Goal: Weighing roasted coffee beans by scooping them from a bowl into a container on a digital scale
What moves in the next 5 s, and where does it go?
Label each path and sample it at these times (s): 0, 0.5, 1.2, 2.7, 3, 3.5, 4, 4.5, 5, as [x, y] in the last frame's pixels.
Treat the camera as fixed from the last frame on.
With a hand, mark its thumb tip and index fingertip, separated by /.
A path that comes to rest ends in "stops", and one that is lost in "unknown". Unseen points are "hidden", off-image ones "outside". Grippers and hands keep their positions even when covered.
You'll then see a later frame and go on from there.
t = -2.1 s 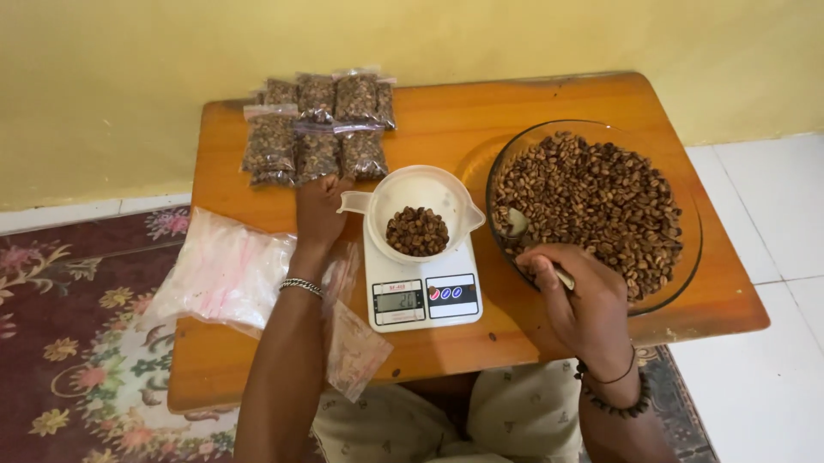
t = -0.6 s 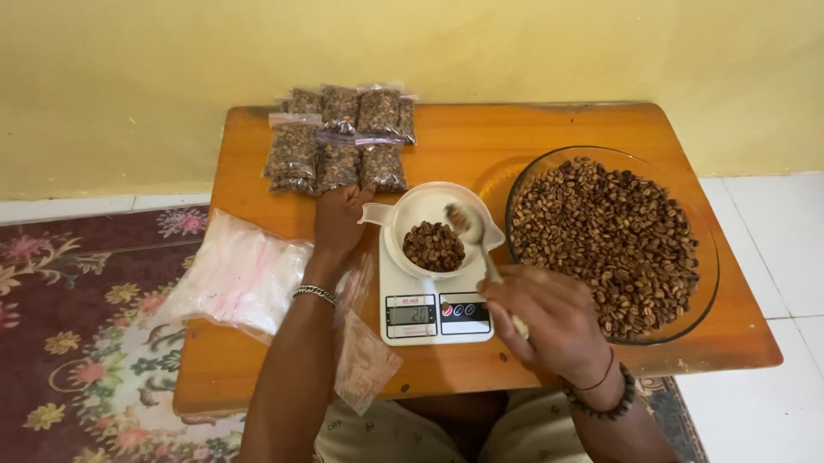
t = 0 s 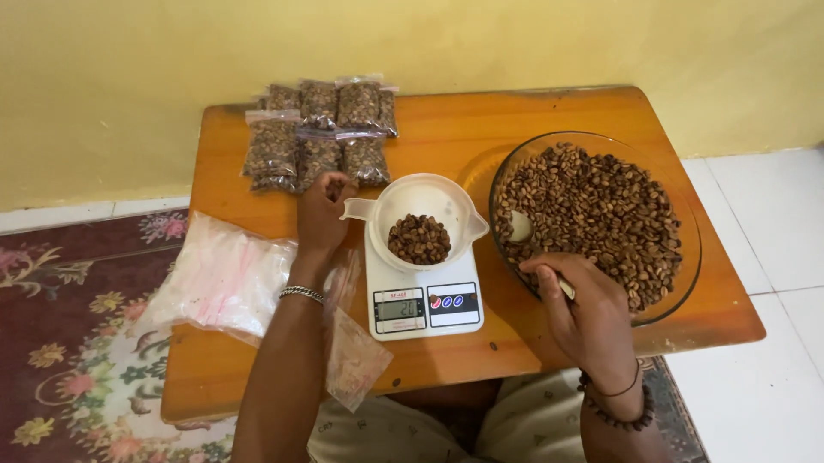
metal spoon: [533, 247] [545, 246] [556, 238] [552, 232] [500, 247] [533, 250] [542, 252] [546, 254] [520, 253]
left hand: [352, 184]/[353, 186] [355, 189]/[364, 185] [351, 186]/[363, 179] [349, 191]/[366, 181] [348, 189]/[364, 180] [340, 184]/[364, 182] [345, 187]/[369, 188] stops
right hand: [544, 272]/[528, 265] [584, 254]/[555, 258] [597, 258]/[562, 255] [589, 265]/[565, 253] [520, 287]/[502, 279] [547, 270]/[536, 257] [564, 275]/[544, 265] [577, 269]/[551, 266] [540, 291]/[525, 290]

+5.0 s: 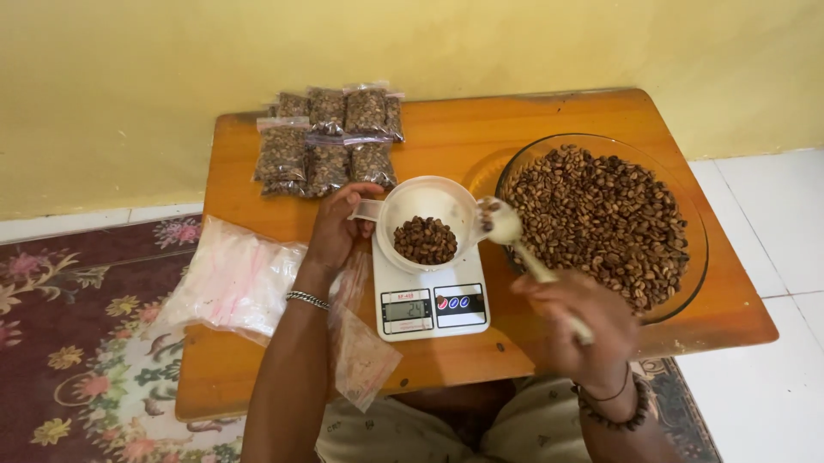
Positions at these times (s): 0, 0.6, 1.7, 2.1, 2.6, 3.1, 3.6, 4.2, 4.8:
metal spoon: [525, 255] [659, 257] [601, 258] [563, 257] [561, 248] [563, 245] [553, 258] [552, 255] [546, 251]
left hand: [362, 196]/[380, 193] [348, 188]/[376, 192] [344, 186]/[379, 193] [341, 185]/[379, 189] [350, 187]/[380, 192] stops
right hand: [546, 292]/[531, 290] [673, 268]/[663, 269] [631, 293]/[607, 292] [585, 273]/[574, 264] [604, 311]/[582, 278] [577, 284]/[580, 261] [568, 273]/[555, 266] [585, 311]/[569, 291] [553, 278]/[544, 266]

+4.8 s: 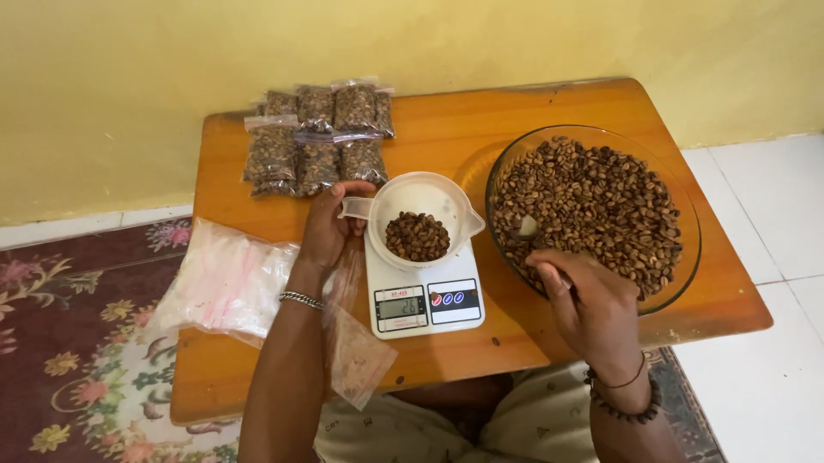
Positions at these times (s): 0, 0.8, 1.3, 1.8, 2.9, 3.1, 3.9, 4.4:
metal spoon: [536, 244] [525, 250] [568, 220] [546, 230] [545, 230] [558, 225] [520, 232] [544, 233]
left hand: [342, 186]/[371, 192] [341, 186]/[372, 191] [339, 186]/[373, 188] [338, 185]/[372, 188] [318, 178]/[358, 183] [318, 179]/[358, 184] [334, 182]/[370, 191] [333, 179]/[370, 188]
right hand: [542, 271]/[534, 259] [561, 302]/[542, 288] [563, 242]/[556, 235] [589, 248]/[561, 238] [566, 258]/[550, 240] [588, 259]/[573, 242] [532, 284]/[524, 258] [576, 256]/[550, 248]

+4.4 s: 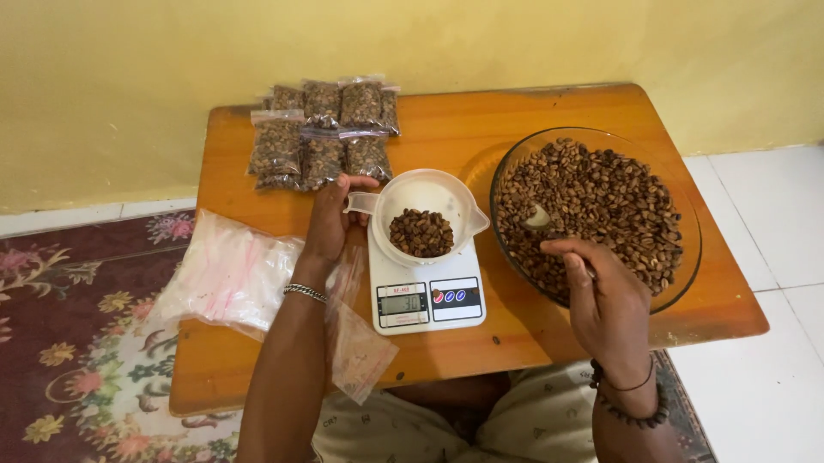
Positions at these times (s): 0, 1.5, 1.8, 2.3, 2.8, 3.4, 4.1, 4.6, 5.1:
metal spoon: [551, 233] [561, 227] [552, 236] [561, 229] [542, 228] [557, 229] [544, 229] [534, 248] [535, 238]
right hand: [582, 256]/[556, 248] [572, 228]/[560, 247] [591, 240]/[563, 254] [621, 284]/[592, 268] [544, 244]/[539, 248] [601, 252]/[569, 249] [549, 252]/[544, 237] [590, 273]/[567, 254] [563, 262]/[549, 241]

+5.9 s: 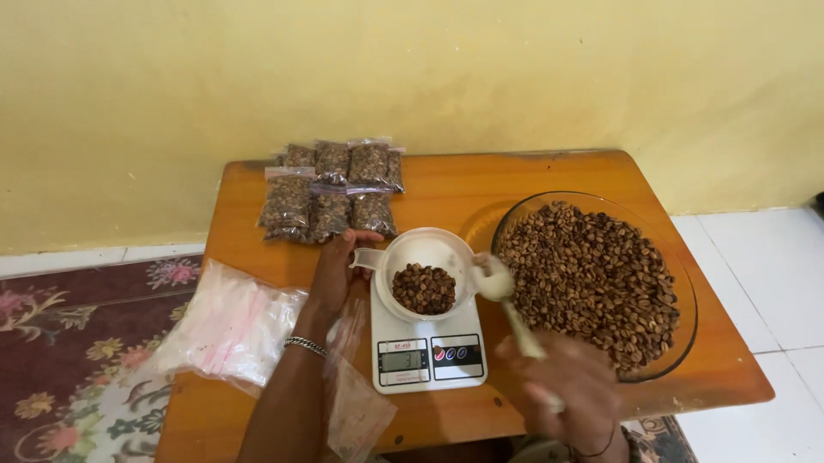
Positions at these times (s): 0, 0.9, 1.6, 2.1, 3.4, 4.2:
metal spoon: [515, 322] [543, 293] [556, 283] [552, 290] [564, 276] [550, 304]
right hand: [530, 379]/[515, 373] [579, 318]/[558, 308] [556, 310]/[545, 297] [578, 325]/[560, 307] [565, 302]/[556, 294] [577, 326]/[565, 315]

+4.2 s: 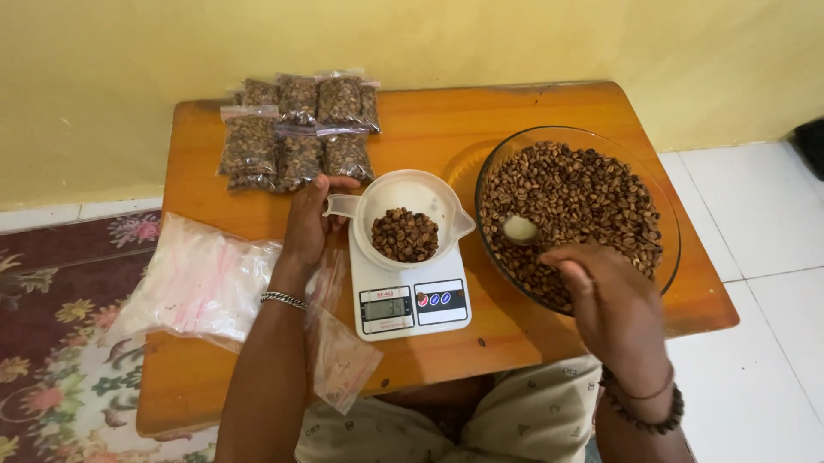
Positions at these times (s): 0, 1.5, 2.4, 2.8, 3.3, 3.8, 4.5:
metal spoon: [536, 246] [525, 235] [544, 237] [549, 252] [527, 243] [548, 246] [504, 246]
right hand: [563, 268]/[551, 257] [539, 284]/[537, 262] [575, 292]/[559, 271] [576, 282]/[565, 273] [547, 263]/[532, 259] [586, 302]/[570, 280] [526, 312]/[518, 293]

